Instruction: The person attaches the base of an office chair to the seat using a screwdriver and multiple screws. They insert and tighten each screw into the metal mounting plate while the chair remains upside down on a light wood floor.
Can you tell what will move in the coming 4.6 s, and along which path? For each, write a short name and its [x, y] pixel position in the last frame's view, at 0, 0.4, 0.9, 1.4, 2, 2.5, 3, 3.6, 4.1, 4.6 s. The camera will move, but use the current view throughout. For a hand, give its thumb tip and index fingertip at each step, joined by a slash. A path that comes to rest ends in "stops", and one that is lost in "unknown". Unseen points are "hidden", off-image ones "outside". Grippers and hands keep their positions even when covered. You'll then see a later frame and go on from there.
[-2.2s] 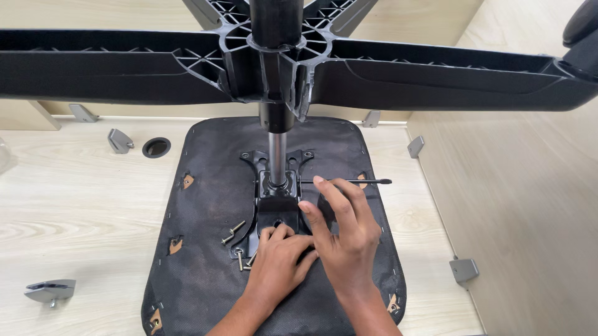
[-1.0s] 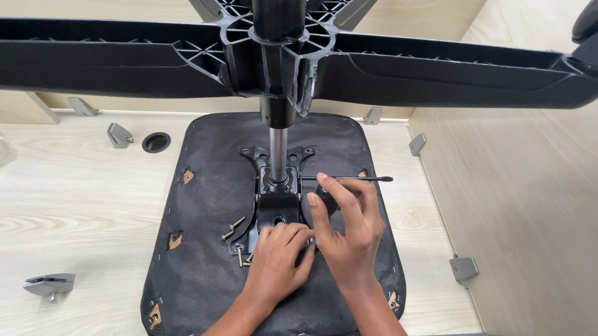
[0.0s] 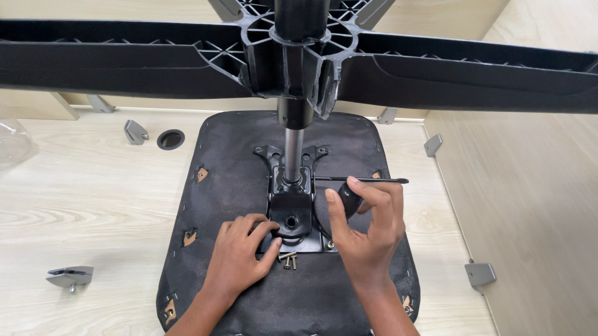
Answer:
left hand: [277, 242]/[273, 227] [275, 240]/[273, 227] [272, 239]/[273, 227] [272, 238]/[273, 227] [254, 234]/[267, 223] stops
right hand: [332, 192]/[352, 179] [339, 191]/[358, 184] [343, 189]/[362, 182] [359, 202]/[357, 190] [343, 194]/[349, 180] [335, 195]/[345, 183] [334, 193]/[354, 178] [330, 195]/[353, 182] [333, 195]/[346, 181] [353, 200]/[351, 179]

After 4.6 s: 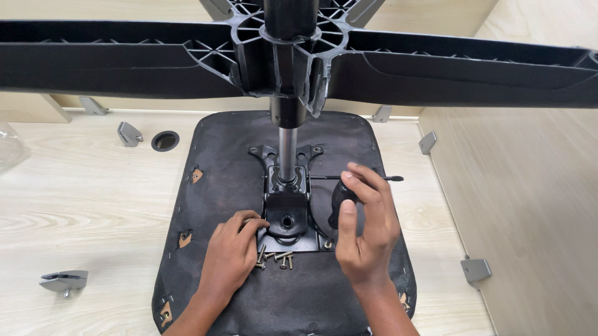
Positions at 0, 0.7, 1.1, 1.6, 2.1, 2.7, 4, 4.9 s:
black-handled screwdriver: [338, 208] [341, 210] [341, 208] [339, 207] [340, 208] [350, 204] [351, 207] [346, 207]
right hand: [347, 198]/[346, 177] [360, 191]/[348, 175] [343, 195]/[350, 178] [339, 189]/[341, 176] [350, 192]/[347, 178] [346, 194]/[352, 179] [337, 191]/[350, 182] [331, 193]/[347, 180]

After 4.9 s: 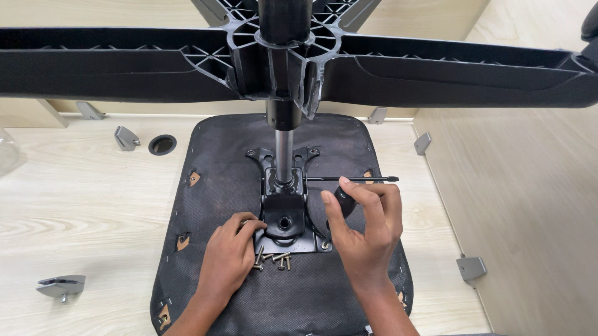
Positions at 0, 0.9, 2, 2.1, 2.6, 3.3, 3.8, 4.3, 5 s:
right hand: [327, 192]/[342, 179] [337, 192]/[345, 182] [350, 204]/[351, 191] [339, 197]/[353, 189] [336, 193]/[347, 185] [359, 203]/[352, 182] [351, 194]/[348, 176] [349, 196]/[348, 178] [358, 205]/[351, 183]

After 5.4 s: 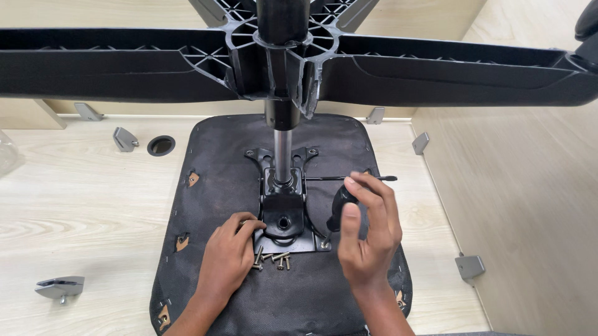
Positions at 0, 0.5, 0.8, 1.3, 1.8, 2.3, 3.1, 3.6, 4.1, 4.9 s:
right hand: [350, 201]/[347, 184] [357, 204]/[353, 187] [344, 196]/[350, 181] [348, 193]/[346, 179] [339, 192]/[351, 184] [339, 195]/[348, 181] [359, 195]/[348, 176] [352, 197]/[347, 177] [358, 199]/[353, 178] [338, 193]/[342, 175]

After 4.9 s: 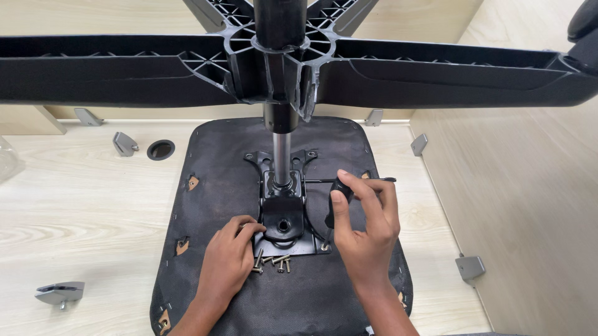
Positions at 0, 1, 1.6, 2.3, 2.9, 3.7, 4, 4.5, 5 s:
black-handled screwdriver: [335, 205] [349, 209] [345, 213] [342, 211] [341, 212] [348, 206] [358, 214] [361, 205] [291, 242]
left hand: [247, 241]/[260, 229] [247, 240]/[260, 230] [248, 240]/[260, 229] [246, 239]/[260, 228] [245, 238]/[257, 225] [219, 237]/[224, 230] [234, 245]/[233, 237] [273, 269]/[257, 240] [259, 267]/[241, 249]
right hand: [337, 193]/[340, 175] [347, 195]/[358, 183] [369, 201]/[358, 181] [358, 198]/[355, 181] [362, 199]/[354, 184] [338, 197]/[355, 183] [330, 199]/[359, 186] [337, 184]/[353, 189] [275, 251]/[279, 235]

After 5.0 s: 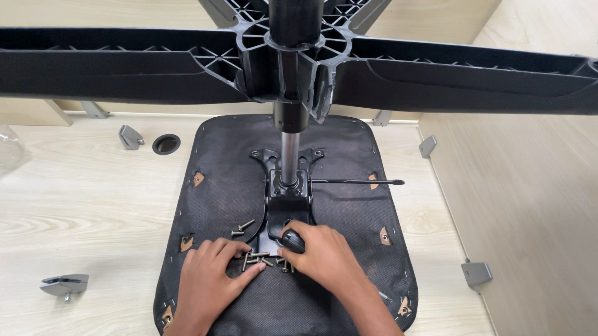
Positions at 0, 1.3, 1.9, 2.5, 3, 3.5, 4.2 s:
black-handled screwdriver: [296, 244] [305, 270] [306, 270] [306, 270] [306, 269] [303, 262] [277, 201]
silver screw: [255, 255] [240, 252] [246, 246] [248, 249] [248, 252] [252, 250] [253, 250]
left hand: [263, 268]/[245, 249] [238, 259]/[235, 253] [249, 248]/[245, 238] [250, 254]/[246, 241] stops
right hand: [280, 252]/[285, 236] [262, 267]/[271, 253] [263, 267]/[272, 250] [263, 267]/[271, 248] [262, 266]/[271, 249] [261, 254]/[267, 238] [258, 195]/[271, 170]

